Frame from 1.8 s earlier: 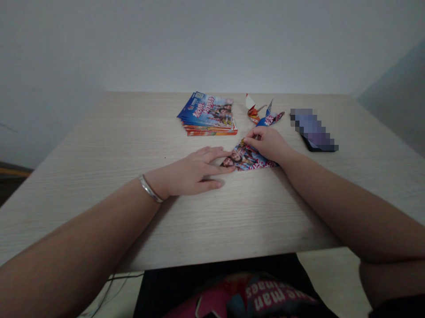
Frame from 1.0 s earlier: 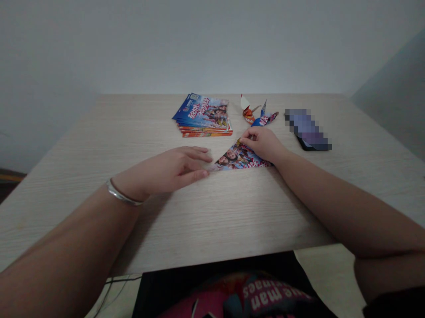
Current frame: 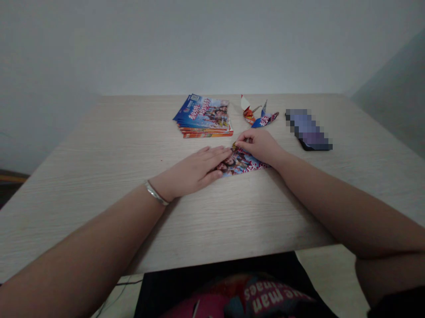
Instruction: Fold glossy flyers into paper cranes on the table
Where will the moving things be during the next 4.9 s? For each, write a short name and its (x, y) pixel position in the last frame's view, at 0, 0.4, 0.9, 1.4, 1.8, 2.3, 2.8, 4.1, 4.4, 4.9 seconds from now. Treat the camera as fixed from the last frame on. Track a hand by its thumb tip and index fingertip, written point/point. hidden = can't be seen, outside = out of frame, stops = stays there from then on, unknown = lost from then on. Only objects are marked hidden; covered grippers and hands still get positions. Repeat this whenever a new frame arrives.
glossy blue and orange flyer sheet: (239, 163) (235, 166) (234, 166) (233, 165) (234, 164) (234, 164) (235, 162) (227, 163) (225, 161) (225, 151)
left hand: (223, 175)/(233, 159) (226, 177)/(234, 170) (225, 175)/(233, 166) (227, 177)/(232, 165) (235, 177)/(231, 166) (235, 181)/(235, 163) (235, 181)/(248, 172) (220, 177)/(224, 166) (223, 172)/(221, 166) (224, 159)/(218, 161)
right hand: (236, 143)/(236, 147) (231, 146)/(229, 149) (233, 143)/(230, 139) (232, 173)/(236, 158) (234, 177)/(236, 159) (240, 175)/(242, 154) (254, 165)/(261, 153) (242, 169)/(238, 164) (239, 166)/(238, 164) (231, 155)/(231, 157)

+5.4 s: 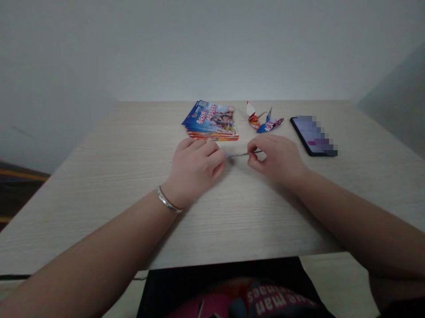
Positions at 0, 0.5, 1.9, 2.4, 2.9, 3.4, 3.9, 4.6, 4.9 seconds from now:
glossy blue and orange flyer sheet: (232, 155) (229, 148) (231, 155) (235, 156) (241, 156) (239, 161) (229, 165) (231, 166) (227, 160)
left hand: (223, 158)/(217, 163) (216, 153)/(211, 158) (210, 153)/(205, 157) (216, 161)/(214, 155) (222, 158)/(214, 164) (231, 168)/(233, 159) (214, 159)/(213, 139) (212, 168)/(222, 157) (218, 164)/(215, 166)
right hand: (252, 154)/(249, 154) (262, 143)/(257, 136) (256, 158)/(254, 161) (247, 161)/(243, 136) (256, 151)/(255, 155) (249, 156)/(243, 158) (252, 168)/(239, 165) (257, 173)/(244, 169) (247, 168)/(244, 172)

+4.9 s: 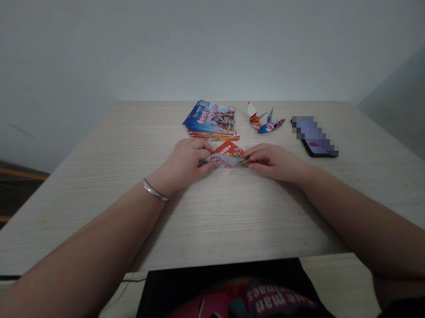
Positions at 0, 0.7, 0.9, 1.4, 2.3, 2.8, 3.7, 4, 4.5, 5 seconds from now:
glossy blue and orange flyer sheet: (227, 158) (231, 156) (232, 157) (230, 154) (228, 168) (230, 164) (227, 159) stops
left hand: (217, 163)/(214, 164) (221, 165)/(217, 149) (214, 165)/(214, 150) (200, 164)/(212, 148) (224, 191)/(233, 171) (227, 187)/(233, 185) (225, 175)/(227, 174) (221, 181)/(232, 174) (219, 178)/(231, 170) (219, 179)/(232, 170)
right hand: (247, 167)/(244, 171) (244, 166)/(244, 140) (255, 166)/(249, 149) (257, 163)/(252, 155) (256, 176)/(249, 173) (257, 179)/(251, 179) (244, 174)/(240, 173) (243, 173)/(240, 172) (244, 172)/(241, 171) (247, 172)/(244, 173)

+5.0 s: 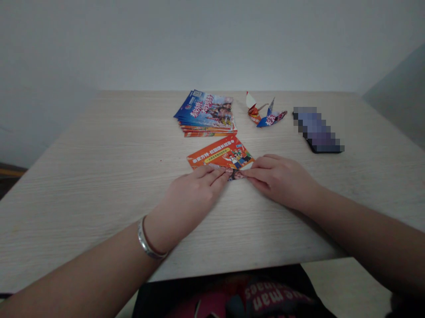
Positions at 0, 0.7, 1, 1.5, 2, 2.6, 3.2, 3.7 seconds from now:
glossy blue and orange flyer sheet: (221, 160) (219, 158) (218, 157) (214, 157) (208, 154) stops
left hand: (215, 187)/(230, 175) (212, 184)/(224, 172) (226, 191)/(233, 172) (226, 193)/(231, 169) (228, 192)/(229, 166) (226, 192)/(227, 167) (225, 191)/(226, 166) (229, 193)/(229, 168)
right hand: (248, 178)/(244, 177) (252, 174)/(244, 173) (254, 174)/(249, 175) (255, 173)/(247, 173) (250, 171)/(240, 167) (251, 173)/(242, 170) (250, 173)/(243, 170) (255, 171)/(248, 169)

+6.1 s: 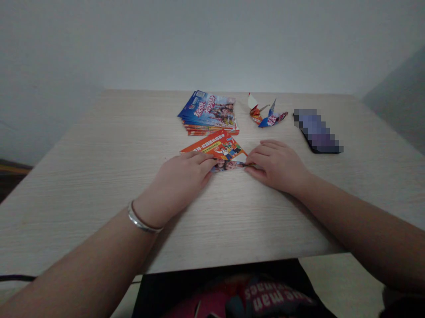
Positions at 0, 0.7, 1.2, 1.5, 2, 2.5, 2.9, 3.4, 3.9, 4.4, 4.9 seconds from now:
glossy blue and orange flyer sheet: (215, 154) (224, 155) (223, 150) (225, 150) (224, 147) (219, 149) (228, 150) (235, 142) (234, 159) (239, 164) (243, 165)
left hand: (211, 171)/(218, 163) (235, 171)/(230, 174) (226, 159)/(223, 161) (222, 157)/(219, 158) (217, 153)/(216, 153) (235, 168)/(232, 172) (215, 162)/(212, 165) (192, 154)/(190, 158) (227, 174)/(230, 167) (226, 180)/(230, 163) (227, 181)/(231, 164)
right hand: (246, 168)/(247, 166) (242, 169)/(242, 171) (257, 161)/(255, 161) (265, 157)/(261, 157) (260, 154)/(260, 154) (242, 172)/(244, 174) (259, 165)/(259, 169) (272, 153)/(273, 157) (247, 194)/(250, 187) (257, 187)/(246, 169) (253, 194)/(242, 183)

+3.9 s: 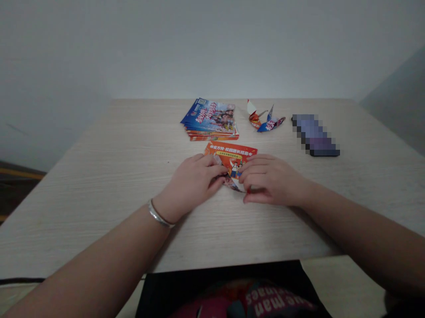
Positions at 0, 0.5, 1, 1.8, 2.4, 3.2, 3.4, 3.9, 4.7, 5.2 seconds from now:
glossy blue and orange flyer sheet: (231, 164) (235, 170) (239, 170) (242, 163) (247, 167) (247, 168) (247, 167) (248, 167) (247, 168) (247, 171)
left hand: (224, 179)/(228, 172) (223, 184)/(228, 168) (224, 185)/(229, 169) (226, 180)/(228, 174) (224, 185)/(234, 178) (226, 193)/(231, 179) (228, 194)/(234, 178) (229, 193)/(237, 175) (226, 193)/(233, 176) (224, 179)/(222, 179)
right hand: (243, 197)/(245, 191) (252, 190)/(242, 174) (248, 197)/(239, 187) (253, 178)/(250, 179) (251, 164)/(255, 167) (255, 166)/(257, 166) (255, 164)/(253, 163) (244, 168)/(249, 168) (247, 169)/(250, 171) (246, 170)/(250, 172)

